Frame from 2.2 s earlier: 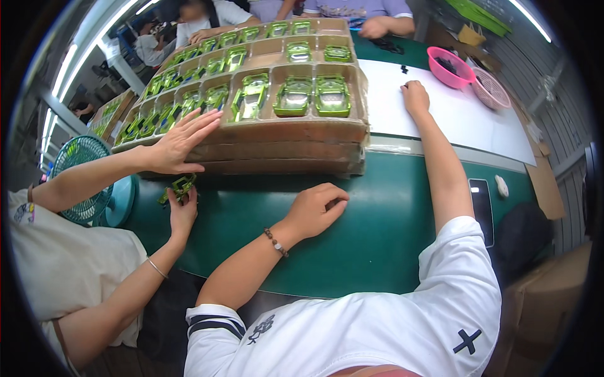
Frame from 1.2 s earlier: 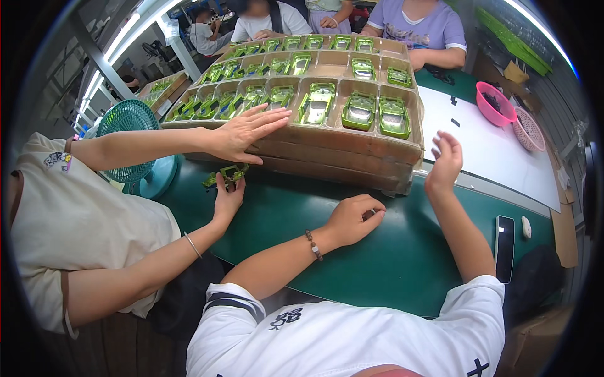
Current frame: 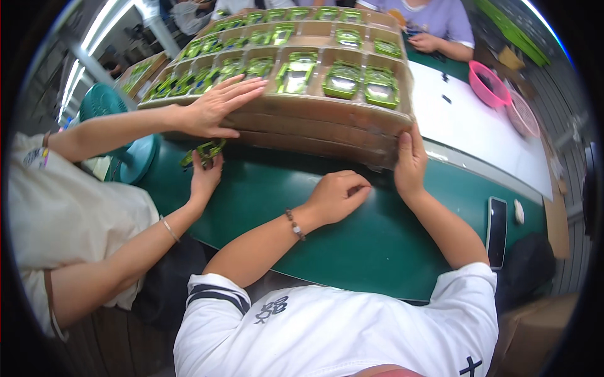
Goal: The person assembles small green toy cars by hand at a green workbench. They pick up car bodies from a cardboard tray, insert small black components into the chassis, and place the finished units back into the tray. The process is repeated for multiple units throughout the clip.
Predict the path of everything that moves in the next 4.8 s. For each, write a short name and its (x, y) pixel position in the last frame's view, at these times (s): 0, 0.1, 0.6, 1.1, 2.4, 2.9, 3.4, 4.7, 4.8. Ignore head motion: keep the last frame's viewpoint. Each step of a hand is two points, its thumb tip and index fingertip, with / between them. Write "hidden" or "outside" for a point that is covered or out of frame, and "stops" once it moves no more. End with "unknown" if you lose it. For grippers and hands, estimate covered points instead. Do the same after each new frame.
left hand: (367, 191)/(366, 188) (366, 191)/(366, 189) outside/(402, 365) (422, 247)/(396, 246) (433, 225)/(423, 226) (429, 223)/(424, 220) (425, 207)/(421, 204) (411, 185)/(410, 186) (406, 179)/(405, 181)
right hand: (403, 134)/(407, 113) (401, 133)/(406, 113) (392, 134)/(403, 109) (396, 128)/(398, 110) (443, 111)/(449, 108) (423, 146)/(425, 134) (419, 152)/(421, 139) (420, 153)/(420, 145) (420, 152)/(421, 145)

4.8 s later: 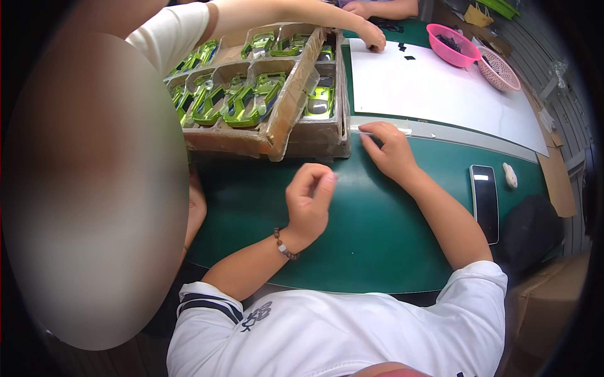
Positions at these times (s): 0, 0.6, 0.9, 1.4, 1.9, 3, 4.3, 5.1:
cardboard tray of green toy car bodies: (234, 74) (227, 76) (225, 75) (213, 83) stops
left hand: (330, 176)/(333, 177) (225, 130)/(253, 131) (220, 123)/(247, 124) (300, 166)/(301, 168) (272, 236)/(270, 218) (274, 251)/(270, 232) (189, 277)/(185, 277) (209, 230)/(207, 233)
right hand: (363, 138)/(363, 130) (374, 122)/(377, 142) (366, 132)/(363, 130) (375, 133)/(389, 143) (339, 173)/(354, 167) (345, 168)/(355, 170) (281, 243)/(273, 239) (257, 123)/(298, 94)

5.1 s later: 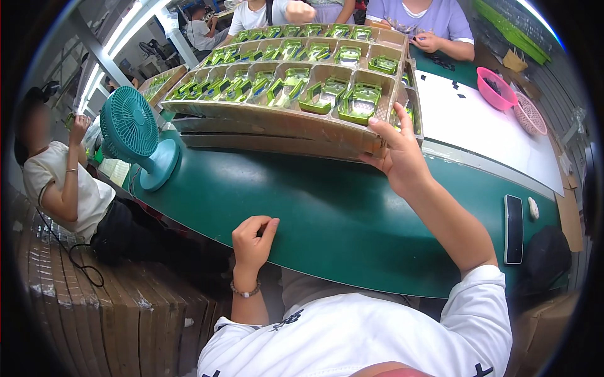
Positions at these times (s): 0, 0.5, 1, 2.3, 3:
left hand: (274, 219)/(269, 222) (265, 215)/(263, 219) (268, 214)/(266, 218) (264, 213)/(263, 218) (245, 211)/(250, 218)
right hand: (372, 121)/(392, 107) (361, 124)/(389, 106) (364, 122)/(391, 106) (361, 122)/(388, 101) (407, 120)/(407, 103)

